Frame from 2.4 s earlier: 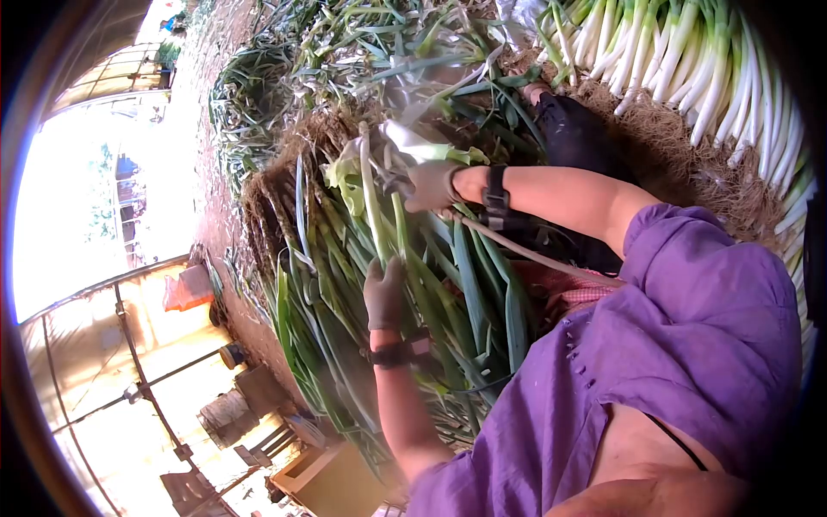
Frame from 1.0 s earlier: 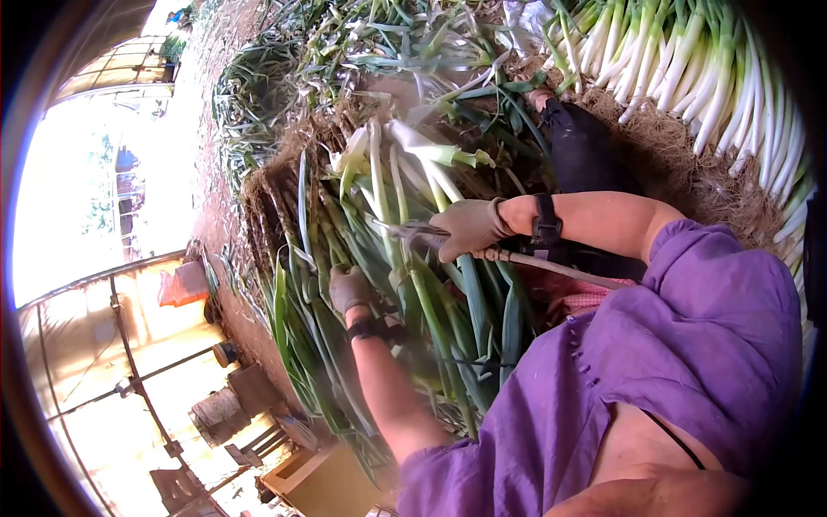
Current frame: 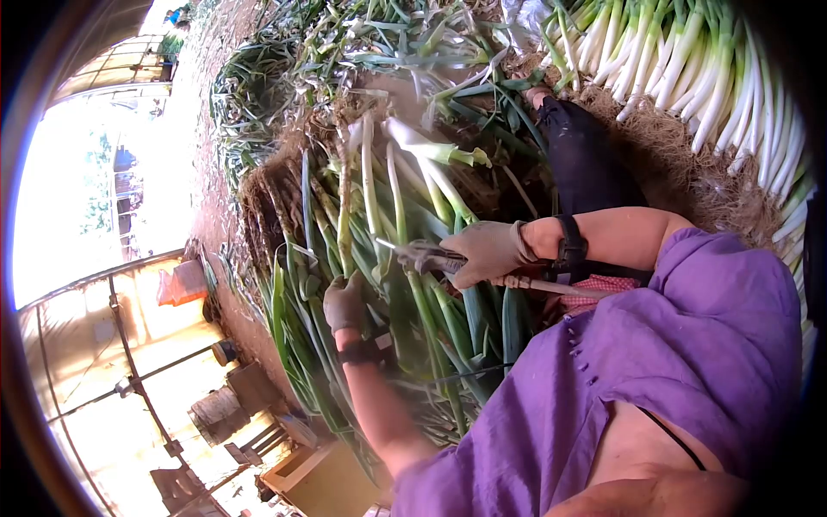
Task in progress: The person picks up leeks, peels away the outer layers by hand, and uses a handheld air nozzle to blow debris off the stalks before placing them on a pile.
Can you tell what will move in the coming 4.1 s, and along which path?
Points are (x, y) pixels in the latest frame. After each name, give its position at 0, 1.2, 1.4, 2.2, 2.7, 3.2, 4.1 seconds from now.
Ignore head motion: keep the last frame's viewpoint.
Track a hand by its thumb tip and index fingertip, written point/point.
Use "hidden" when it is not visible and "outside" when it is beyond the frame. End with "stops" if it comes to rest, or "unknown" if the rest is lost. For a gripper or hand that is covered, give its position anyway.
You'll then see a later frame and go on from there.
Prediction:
air nozzle with hose: (424, 256) (402, 255) (407, 286) (375, 219) (392, 239) (411, 203) hidden
leek with loose outer skin: (345, 246) (343, 252) (345, 253) (362, 259) (361, 274) (376, 273) (337, 338)
left hand: (359, 274)/(355, 277) (348, 273)/(354, 273) (352, 274)/(361, 281) (370, 283)/(375, 287) (372, 295)/(377, 301) (385, 302)/(389, 304) (326, 351)/(330, 335)
right hand: (461, 286)/(466, 273) (435, 284)/(442, 270) (441, 303)/(450, 289) (399, 246)/(416, 241) (416, 267)/(434, 255) (433, 220)/(449, 213) (301, 246)/(302, 265)

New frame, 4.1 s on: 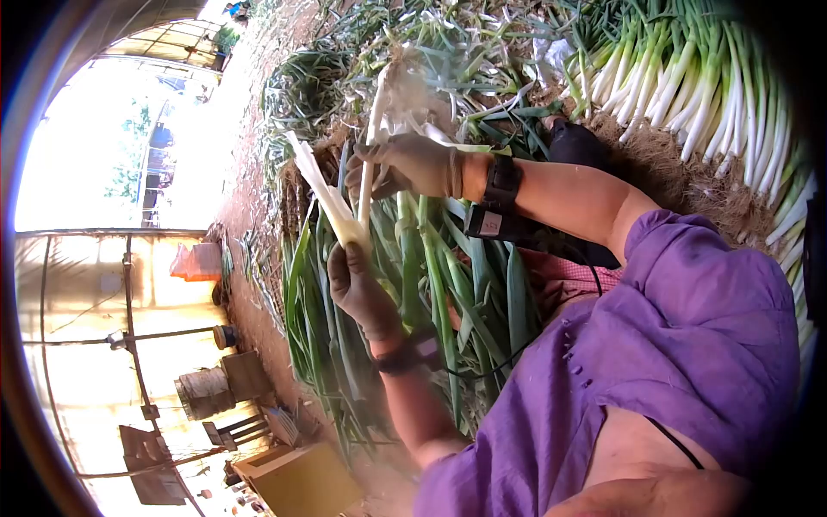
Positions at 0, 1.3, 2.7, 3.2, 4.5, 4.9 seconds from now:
bunch of leeks: hidden (435, 225) (425, 205) (420, 236) (439, 226) (466, 237)
pale outer leek layer: (466, 152) (466, 152) (449, 110) (438, 98) (421, 153) (445, 128)
left hand: (348, 245)/(353, 237) (206, 456)/(205, 463) (408, 209)/(424, 217) (425, 260)/(432, 253) (459, 246)/(462, 242) (500, 259)/(491, 246)
right hand: (357, 145)/(350, 170) (472, 42)/(461, 34) (425, 164)/(410, 176) (411, 194)/(402, 169) (441, 199)/(432, 181) (428, 163)/(425, 113)

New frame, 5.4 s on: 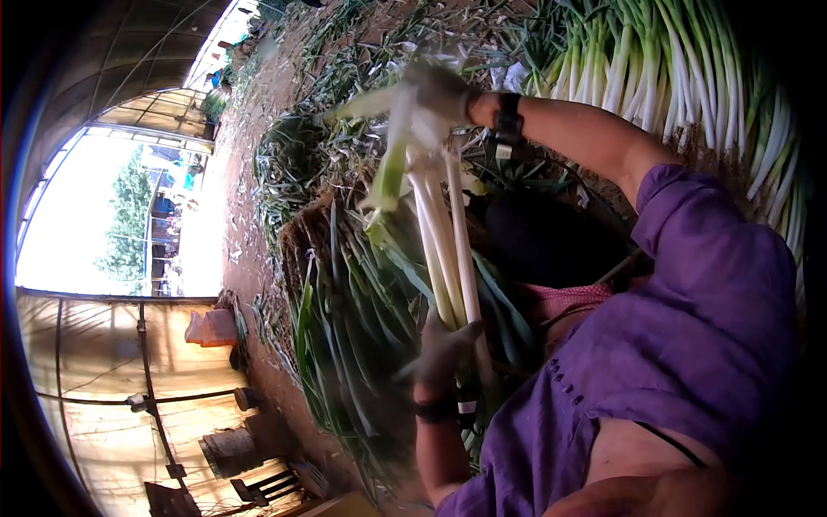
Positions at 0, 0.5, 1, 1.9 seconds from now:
bunch of leeks: (452, 291) (449, 300) (444, 323) (272, 408)
left hand: (480, 322)/(472, 304) (475, 336)/(468, 306) (467, 359)/(463, 334) (246, 404)/(245, 370)
right hand: (419, 99)/(414, 91) (407, 206)/(399, 190) (431, 80)/(428, 77) (341, 118)/(329, 94)

